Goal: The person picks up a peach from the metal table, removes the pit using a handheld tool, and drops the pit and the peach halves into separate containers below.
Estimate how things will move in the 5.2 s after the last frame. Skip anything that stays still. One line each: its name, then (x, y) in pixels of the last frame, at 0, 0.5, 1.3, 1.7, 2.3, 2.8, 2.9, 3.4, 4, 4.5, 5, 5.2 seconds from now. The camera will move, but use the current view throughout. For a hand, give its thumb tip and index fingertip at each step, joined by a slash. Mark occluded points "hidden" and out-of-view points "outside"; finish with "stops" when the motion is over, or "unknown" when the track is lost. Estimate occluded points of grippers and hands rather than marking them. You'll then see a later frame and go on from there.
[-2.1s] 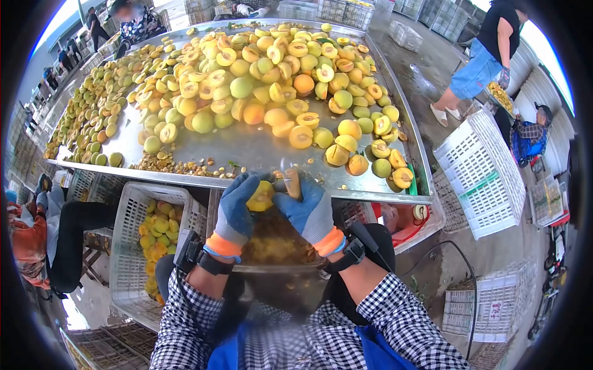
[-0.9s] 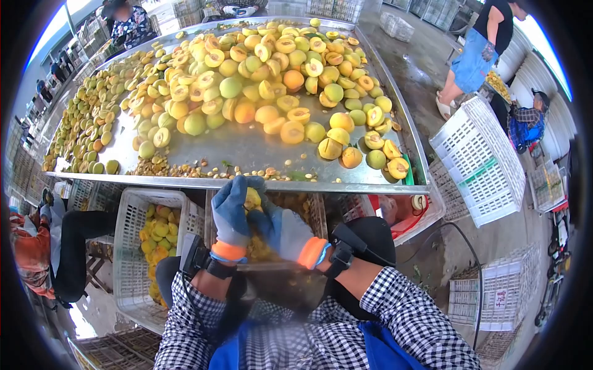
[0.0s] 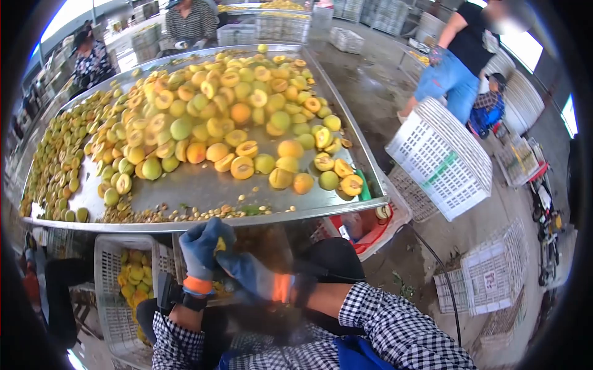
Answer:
wooden-handled pitting tool: hidden (224, 268) (264, 208) (273, 199) (234, 235) (228, 239) (227, 240) (227, 240) hidden hidden hidden hidden
orange-yellow peach half: (242, 167) (242, 167) (248, 150) (239, 185) (218, 232) (220, 234) (220, 233) (221, 231) hidden hidden (226, 243) (231, 247)
left hand: (215, 221)/(226, 230) (214, 219)/(233, 231) (246, 171)/(245, 149) (247, 183)/(242, 178) (201, 212)/(221, 211) (206, 213)/(221, 217) (206, 213)/(220, 216) (210, 211)/(221, 211) (214, 214)/(216, 213) (210, 218)/(213, 218) (217, 223)/(224, 226) (227, 228)/(233, 230)
right hand: (217, 254)/(222, 275) (222, 252)/(211, 280) (258, 219)/(259, 212) (261, 211)/(262, 203) (233, 243)/(237, 227) (226, 249)/(232, 233) (224, 249)/(230, 237) (221, 251)/(225, 240) (218, 258)/(217, 258) (220, 274)/(212, 268) (217, 259)/(220, 277) (220, 268)/(223, 283)

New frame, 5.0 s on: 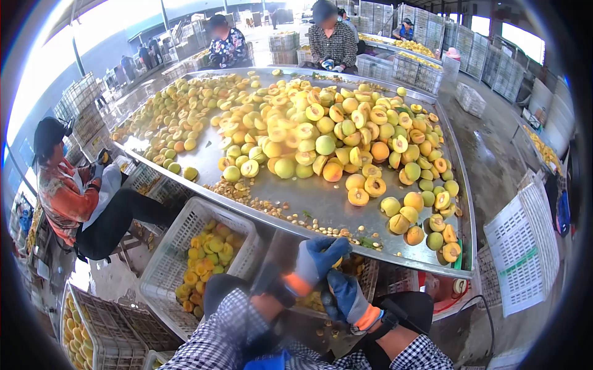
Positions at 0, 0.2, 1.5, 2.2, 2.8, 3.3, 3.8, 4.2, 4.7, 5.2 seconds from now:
wooden-handled pitting tool: hidden hidden (330, 263) (375, 273) (383, 263) (348, 250) (353, 243) (350, 255) (377, 243) (450, 220)
orange-yellow peach half: (337, 262) (340, 267) (327, 238) hidden hidden hidden hidden hidden hidden hidden
yellow peach half: (399, 224) (399, 224) (399, 224) (399, 224) (365, 223) (329, 249) (327, 260) (325, 252) (360, 261) hidden
left hand: (344, 243)/(346, 247) (350, 250)/(351, 254) (329, 219)/(339, 225) (388, 226)/(396, 218) (370, 211)/(380, 211) (327, 231)/(338, 230) (336, 242)/(342, 244) (328, 239)/(337, 236) (361, 242)/(375, 235) (360, 245)/(369, 239)
right hand: (330, 273)/(320, 288) (328, 281)/(320, 294) (328, 275)/(325, 282) (378, 278)/(381, 273) (383, 269)/(382, 258) (344, 258)/(349, 247) (341, 258)/(344, 242) (343, 263)/(351, 248) (363, 264)/(366, 246) (439, 229)/(442, 224)

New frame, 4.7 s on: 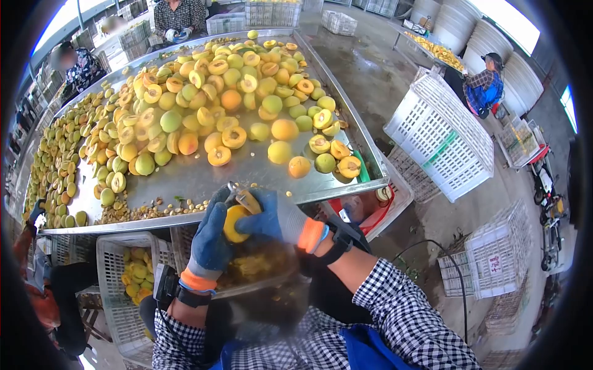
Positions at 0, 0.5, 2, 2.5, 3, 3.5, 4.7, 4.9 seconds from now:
wooden-handled pitting tool: (245, 198) (326, 137) (316, 148) (270, 155) (223, 175) (209, 199) (194, 233) (198, 236)
orange peach half: (298, 167) (298, 167) (298, 167) (298, 167) (226, 195) (196, 224) (195, 232) (195, 232)
left hand: (219, 206)/(236, 191) (220, 210)/(234, 197) (206, 219)/(219, 213) (206, 211)/(213, 202) (190, 213)/(191, 202) (174, 214)/(189, 206) (175, 221)/(188, 216) (177, 221)/(186, 212)
right hand: (239, 227)/(236, 206) (316, 151)/(320, 144) (318, 154)/(325, 153) (265, 170)/(272, 160) (227, 197)/(227, 178) (201, 218)/(203, 203) (200, 243)/(208, 226) (201, 248)/(206, 232)

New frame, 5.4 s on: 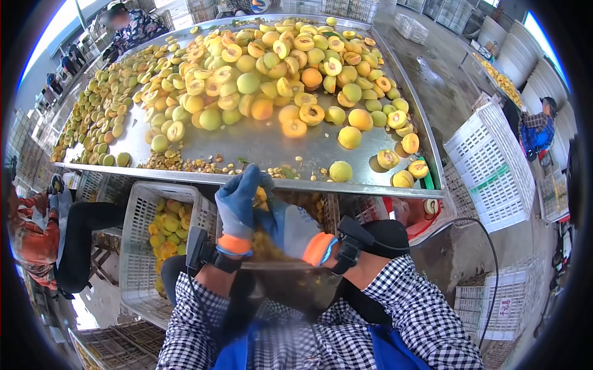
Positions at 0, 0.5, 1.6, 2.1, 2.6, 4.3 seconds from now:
wooden-handled pitting tool: (262, 205) (263, 197) hidden hidden hidden (282, 234)
orange peach half: (259, 196) (262, 188) hidden (277, 188) (284, 197) (220, 196)
left hand: (253, 170)/(264, 176) (253, 165)/(269, 169) (280, 183)/(283, 193) (271, 167)/(283, 179) (284, 178)/(288, 188) (212, 176)/(224, 168)
right hand: (258, 214)/(263, 202) (258, 205)/(266, 211) (263, 211)/(263, 232) (269, 203)/(270, 223) (273, 227)/(265, 226) (280, 240)/(288, 233)

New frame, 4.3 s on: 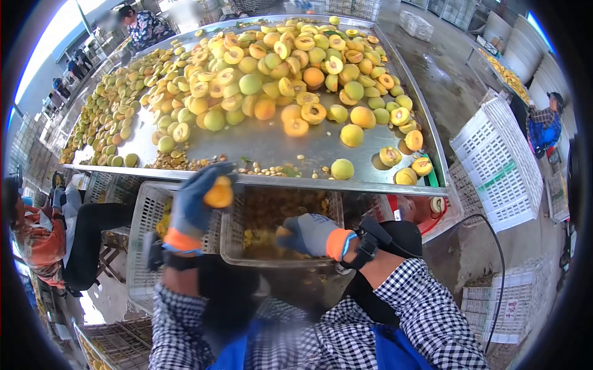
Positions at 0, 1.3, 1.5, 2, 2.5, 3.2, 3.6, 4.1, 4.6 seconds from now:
wooden-handled pitting tool: (283, 231) (279, 190) (277, 182) (268, 184) (264, 187) hidden hidden hidden hidden
green peach half: (342, 169) (266, 183) (262, 182) (252, 183) (252, 182) (260, 189) (264, 190) (259, 192) (260, 194)
left hand: (213, 174)/(224, 166) (265, 164)/(277, 163) (268, 174)/(271, 162) (257, 175)/(255, 156) (258, 177)/(254, 159) (249, 157)/(266, 170) (254, 156)/(272, 170) (251, 158)/(272, 176) (251, 160)/(268, 178)
right hand: (280, 237)/(289, 230) (276, 198)/(288, 191) (272, 191)/(285, 188) (263, 191)/(279, 191) (262, 196)/(274, 189) (256, 208)/(261, 206) (262, 205)/(269, 203) (258, 204)/(263, 207) (256, 208)/(259, 215)

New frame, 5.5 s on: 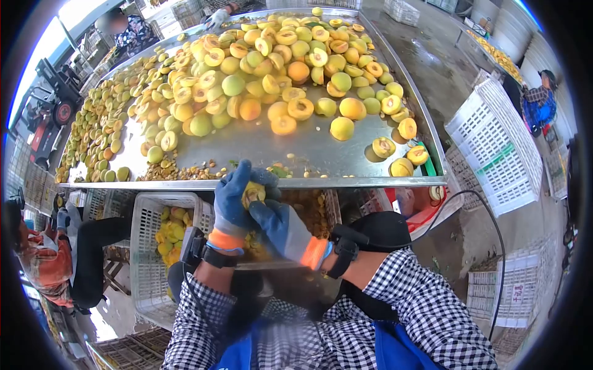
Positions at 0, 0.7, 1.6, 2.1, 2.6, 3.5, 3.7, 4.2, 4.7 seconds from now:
wooden-handled pitting tool: hidden hidden (283, 208) (300, 215) (298, 160) (242, 200) (243, 203) hidden hidden
green peach half: (253, 194) (255, 202) (188, 208) hidden hidden hidden hidden hidden hidden
orange-yellow peach half: (284, 125) (284, 125) (284, 125) (286, 123) (274, 153) (231, 201) (231, 200) (241, 204) (252, 208)
left hand: (238, 162)/(264, 177) (256, 171)/(269, 187) (188, 181)/(200, 179) (290, 124)/(277, 108) (273, 155)/(269, 131) (216, 169)/(237, 175) (215, 167)/(236, 171) (243, 183)/(256, 192) (248, 181)/(259, 182)
right hand: (251, 206)/(250, 217) (254, 212)/(256, 231) (290, 219)/(296, 213) (307, 221)/(310, 214) (292, 164)/(287, 168) (241, 212)/(251, 197) (239, 213)/(250, 201) (250, 235)/(246, 233) (246, 227)/(244, 233)

